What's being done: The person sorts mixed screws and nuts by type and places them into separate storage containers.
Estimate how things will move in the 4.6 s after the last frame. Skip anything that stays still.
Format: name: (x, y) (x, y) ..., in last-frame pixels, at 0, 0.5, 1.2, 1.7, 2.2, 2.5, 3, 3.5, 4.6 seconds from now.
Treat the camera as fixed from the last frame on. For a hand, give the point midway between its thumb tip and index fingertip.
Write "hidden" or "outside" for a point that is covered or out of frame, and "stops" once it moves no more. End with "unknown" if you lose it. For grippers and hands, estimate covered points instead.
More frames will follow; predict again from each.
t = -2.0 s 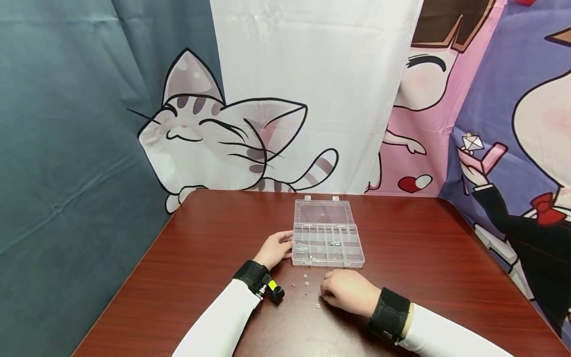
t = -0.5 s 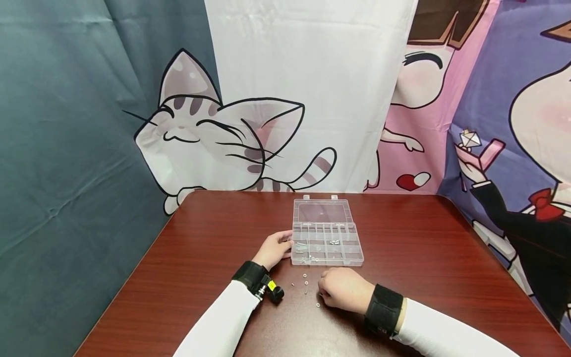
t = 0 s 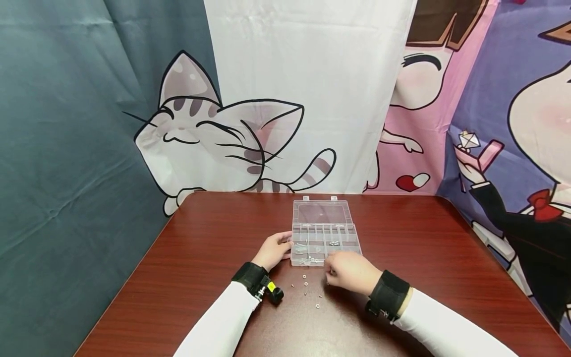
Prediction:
tiny silver nut: (326, 275) (337, 251) hidden hidden hidden hidden hidden hidden hidden
tiny silver nut: (319, 297) (319, 297) (319, 297) (319, 297) (319, 297) (319, 297) (319, 297) (318, 294) (322, 277)
right hand: (324, 274) (333, 253) (333, 253) (333, 253) (329, 274) (325, 287) (318, 297) (316, 295) (322, 279)

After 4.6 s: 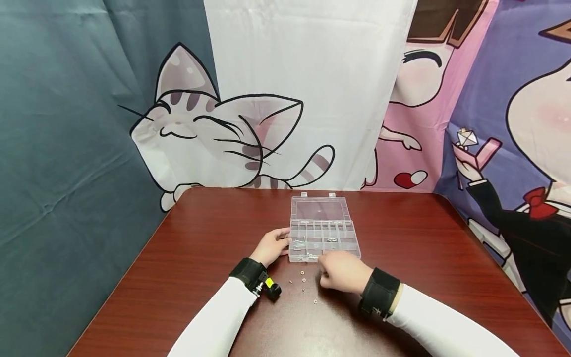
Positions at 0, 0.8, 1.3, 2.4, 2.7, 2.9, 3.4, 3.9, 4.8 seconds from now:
tiny silver nut: (320, 274) (337, 250) hidden hidden hidden hidden hidden hidden hidden
tiny silver nut: (302, 290) (302, 290) (302, 290) (303, 291) (303, 291) (303, 291) (305, 282) (334, 250) hidden
right hand: (320, 276) (334, 251) (334, 251) (300, 292) (298, 294) (299, 294) (305, 286) (328, 255) (331, 254)

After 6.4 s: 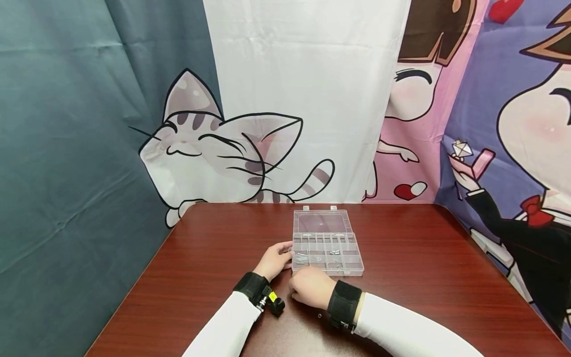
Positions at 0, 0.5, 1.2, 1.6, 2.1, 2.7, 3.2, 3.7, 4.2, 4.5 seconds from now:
tiny silver nut: (292, 294) (291, 292) (328, 258) (336, 255) hidden hidden hidden hidden hidden hidden
silver hex nut: (329, 292) (329, 292) (329, 292) (329, 292) (329, 292) (329, 292) (328, 290) (328, 290) (328, 290) (329, 269)
right hand: (288, 296) (291, 295) (324, 262) (332, 260) (332, 259) (323, 279) (324, 291) (326, 291) (327, 292) (326, 274)

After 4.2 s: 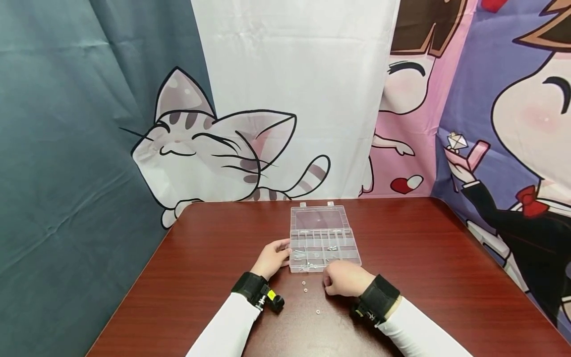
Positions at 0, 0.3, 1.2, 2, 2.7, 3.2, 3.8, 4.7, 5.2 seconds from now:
silver hex nut: (326, 287) (326, 266) (351, 237) hidden hidden hidden hidden hidden hidden
silver hex nut: (305, 290) (305, 290) (305, 290) (305, 290) (305, 290) (302, 290) (302, 288) (350, 237) (349, 240)
right hand: (324, 289) (323, 271) (345, 243) (341, 242) (299, 281) (298, 291) (300, 290) (344, 241) (344, 245)

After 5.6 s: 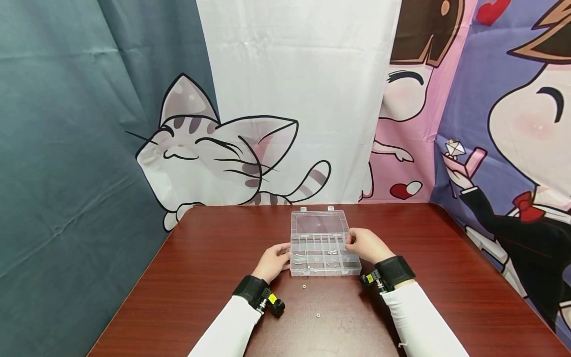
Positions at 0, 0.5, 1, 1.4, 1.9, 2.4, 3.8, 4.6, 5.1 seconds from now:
silver hex nut: (304, 287) (304, 287) (301, 284) (301, 285) (300, 284) (334, 237) hidden hidden hidden
right hand: (341, 247) (303, 271) (295, 288) (296, 287) (298, 284) (327, 243) (342, 248) (309, 299) (310, 311)

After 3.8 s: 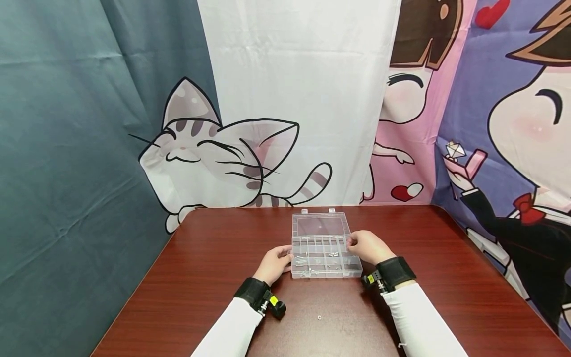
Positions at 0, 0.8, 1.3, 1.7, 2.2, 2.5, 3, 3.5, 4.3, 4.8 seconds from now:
silver hex nut: (319, 317) (319, 317) (319, 317) (317, 317) (314, 317) (313, 315) (317, 283) (344, 241) (348, 241) hidden
right hand: (343, 249) (310, 301) (311, 313) (315, 318) (313, 320) (313, 318) (319, 290) (341, 250) stops

